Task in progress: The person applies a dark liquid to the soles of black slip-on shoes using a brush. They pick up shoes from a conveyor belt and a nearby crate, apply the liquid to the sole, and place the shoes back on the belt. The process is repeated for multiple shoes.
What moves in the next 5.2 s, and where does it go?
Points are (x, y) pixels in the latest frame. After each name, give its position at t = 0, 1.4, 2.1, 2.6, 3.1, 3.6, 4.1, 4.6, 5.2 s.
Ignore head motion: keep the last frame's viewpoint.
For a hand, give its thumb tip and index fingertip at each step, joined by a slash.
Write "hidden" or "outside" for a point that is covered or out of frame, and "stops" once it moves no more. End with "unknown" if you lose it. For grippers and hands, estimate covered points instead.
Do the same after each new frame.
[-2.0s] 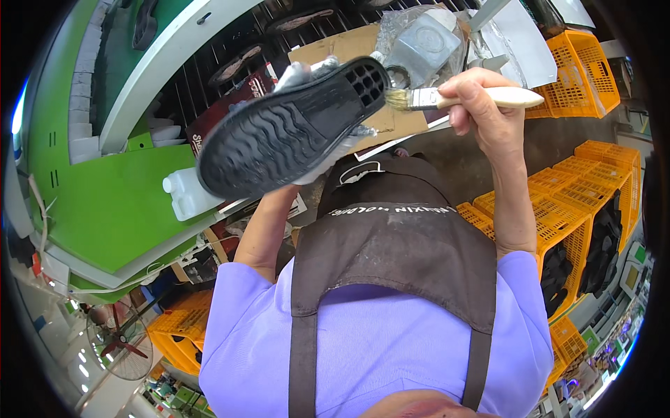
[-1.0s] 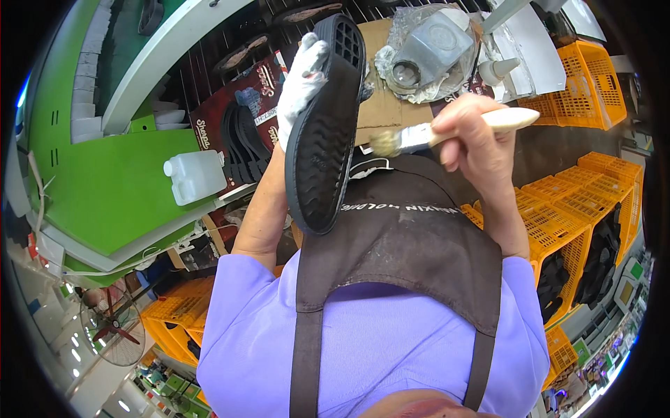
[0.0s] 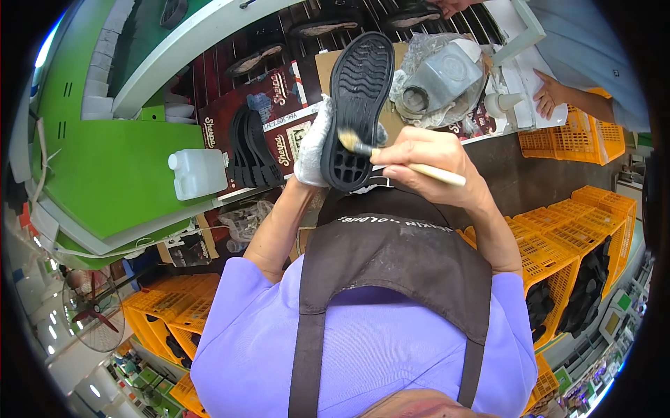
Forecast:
wooden-handled brush: (400, 160) (506, 157) (492, 174) (471, 160) (466, 157) (461, 156) (460, 136) (433, 120) (433, 106)
black shoe sole: (358, 110) (386, 101) outside stops
left hand: (320, 101)/(367, 105) (352, 92)/(395, 90) outside outside outside outside (398, 17)/(394, 12) (271, 136)/(251, 137) (280, 152)/(259, 153)
right hand: (388, 167)/(383, 157) (520, 162)/(513, 154) (501, 173)/(495, 168) (475, 157)/(467, 151) (469, 153)/(460, 147) (465, 151)/(456, 147) (469, 131)/(459, 127) (433, 111)/(425, 109) (425, 102)/(427, 100)

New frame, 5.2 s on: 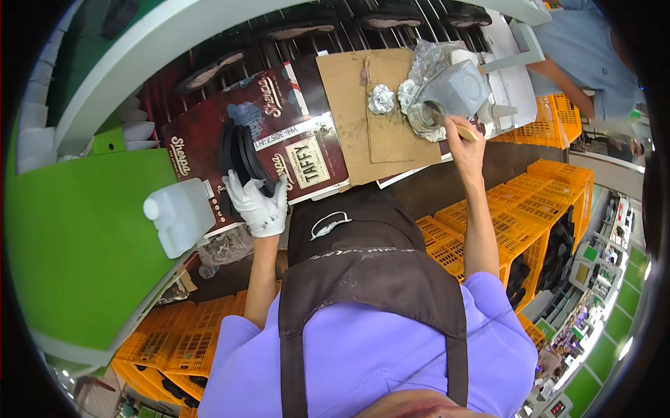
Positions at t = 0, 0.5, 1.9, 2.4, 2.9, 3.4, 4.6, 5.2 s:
wooden-handled brush: (454, 125) (458, 120) (462, 139) (438, 176) (421, 178) (407, 178) (402, 179) (400, 180)
black shoe sole: (251, 159) (269, 162) (360, 162) (367, 167) (376, 180) (365, 166) (360, 172) (355, 173)
left hand: (285, 177)/(259, 181) (255, 178)/(245, 182) (384, 162)/(355, 119) (388, 161)/(389, 140) (398, 172)/(391, 139) (384, 162)/(377, 129) (379, 165)/(371, 133) (382, 164)/(364, 128)
right hand: (448, 121)/(447, 118) (448, 110)/(447, 115) (475, 137)/(463, 129) (431, 192)/(438, 164) (407, 184)/(419, 166) (393, 184)/(403, 169) (387, 182)/(398, 170) (389, 178)/(397, 169)

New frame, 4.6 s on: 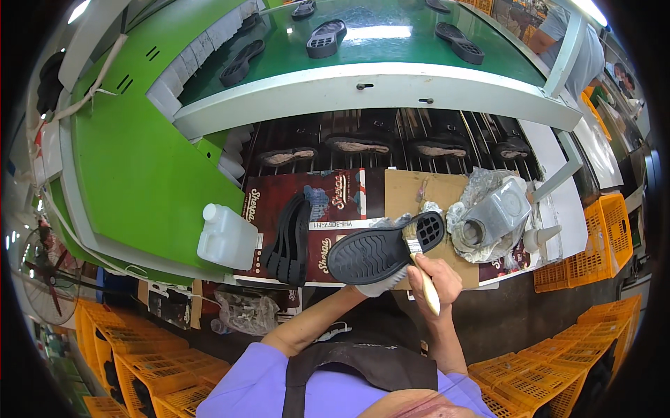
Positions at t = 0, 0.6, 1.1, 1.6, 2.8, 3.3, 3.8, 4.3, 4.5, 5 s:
wooden-handled brush: (422, 268) (419, 268) (405, 275) (397, 277) (393, 275) (403, 269) (413, 252) (430, 207) (434, 186) (432, 184)
black shoe sole: (384, 250) (380, 249) (382, 249) (386, 251) (395, 259) (387, 266) (400, 272) (394, 245) (395, 222) (394, 208)
left hand: (410, 264)/(408, 229) (413, 265)/(403, 224) (397, 252)/(395, 223) (398, 250)/(403, 230) (411, 286)/(407, 279) (411, 296)/(411, 283) (405, 308)/(414, 292) (375, 246)/(407, 250) (370, 206)/(409, 217) (373, 188)/(410, 197)
right hand: (407, 267)/(420, 258) (409, 264)/(418, 255) (394, 270)/(404, 263) (384, 274)/(394, 265) (387, 272)/(385, 265) (396, 264)/(393, 260) (408, 247)/(403, 244) (422, 200)/(418, 198) (423, 180)/(422, 182) (419, 179)/(418, 184)

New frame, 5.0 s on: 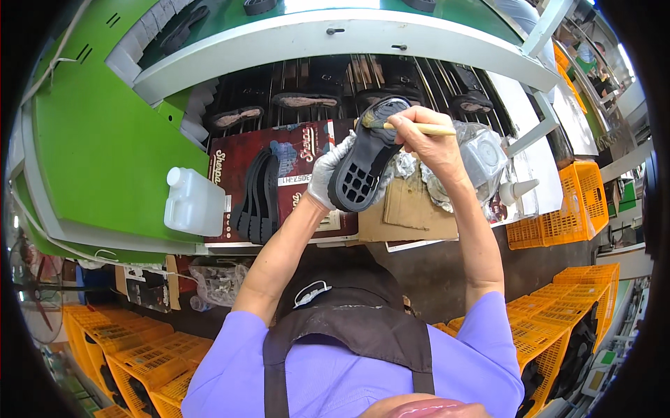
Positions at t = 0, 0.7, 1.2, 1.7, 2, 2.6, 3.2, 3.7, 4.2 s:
wooden-handled brush: (408, 126) (385, 183) (379, 209) (374, 229) (370, 230) (369, 232) (420, 198) (376, 232) (395, 197)
black shoe sole: (368, 154) (355, 174) (345, 180) (353, 202) (358, 215) (364, 240) (349, 215) stops
left hand: (345, 134)/(384, 142) (326, 162)/(357, 161) (324, 169)/(350, 161) (334, 180)/(359, 177) (342, 199)/(364, 203) (356, 237)/(369, 233) (327, 197)/(360, 211) (319, 198)/(358, 215) (329, 212)/(358, 215)
right hand: (394, 120)/(393, 127) (371, 179)/(370, 177) (362, 210)/(363, 204) (360, 234)/(360, 227) (364, 243)/(361, 233) (376, 246)/(365, 242) (417, 209)/(407, 200) (382, 246)/(367, 239) (385, 197)/(383, 187)

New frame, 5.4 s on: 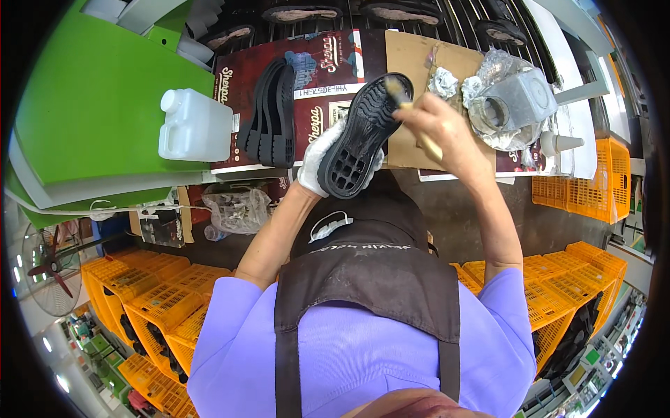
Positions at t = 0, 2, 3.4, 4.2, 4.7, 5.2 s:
wooden-handled brush: (415, 120) (388, 161) (521, 188) (451, 158) (407, 139) (401, 143)
black shoe sole: (365, 135) (335, 96) hidden hidden hidden hidden
left hand: (334, 117)/(379, 131) (308, 92)/(347, 86) unknown
right hand: (413, 129)/(402, 114) (381, 167)/(367, 162) (529, 191)/(524, 181) (454, 160)/(449, 151) (407, 142)/(401, 134) (401, 146)/(394, 136)

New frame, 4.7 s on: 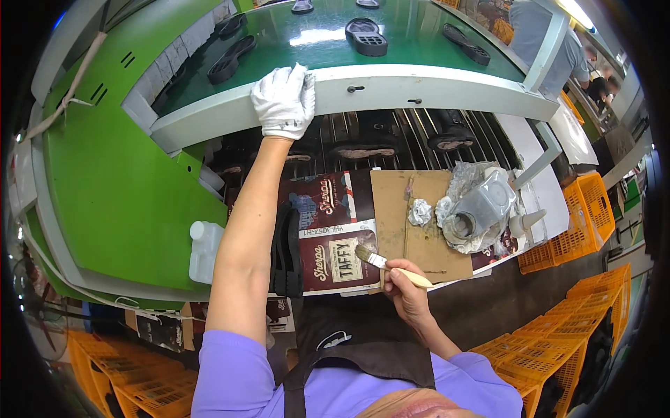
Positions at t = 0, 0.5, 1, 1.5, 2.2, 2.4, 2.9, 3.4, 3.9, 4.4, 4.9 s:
wooden-handled brush: (394, 268) (390, 272) (384, 270) (397, 277) (404, 260) (470, 205) (482, 55) (469, 182) (457, 246) (444, 255) (488, 235)
black shoe sole: (292, 251) (292, 251) (292, 251) (292, 251) (292, 251) (292, 251) (292, 251) (292, 251) (292, 251) (292, 251) (307, 239)
right hand: (394, 271)/(389, 264) (389, 274)/(384, 267) (386, 272)/(377, 264) (393, 280)/(389, 274) (405, 266)/(400, 262) (470, 206)/(463, 201) (484, 46)/(478, 43) (486, 177)/(473, 179) (471, 240)/(461, 240) (460, 250)/(452, 251) (484, 229)/(481, 231)

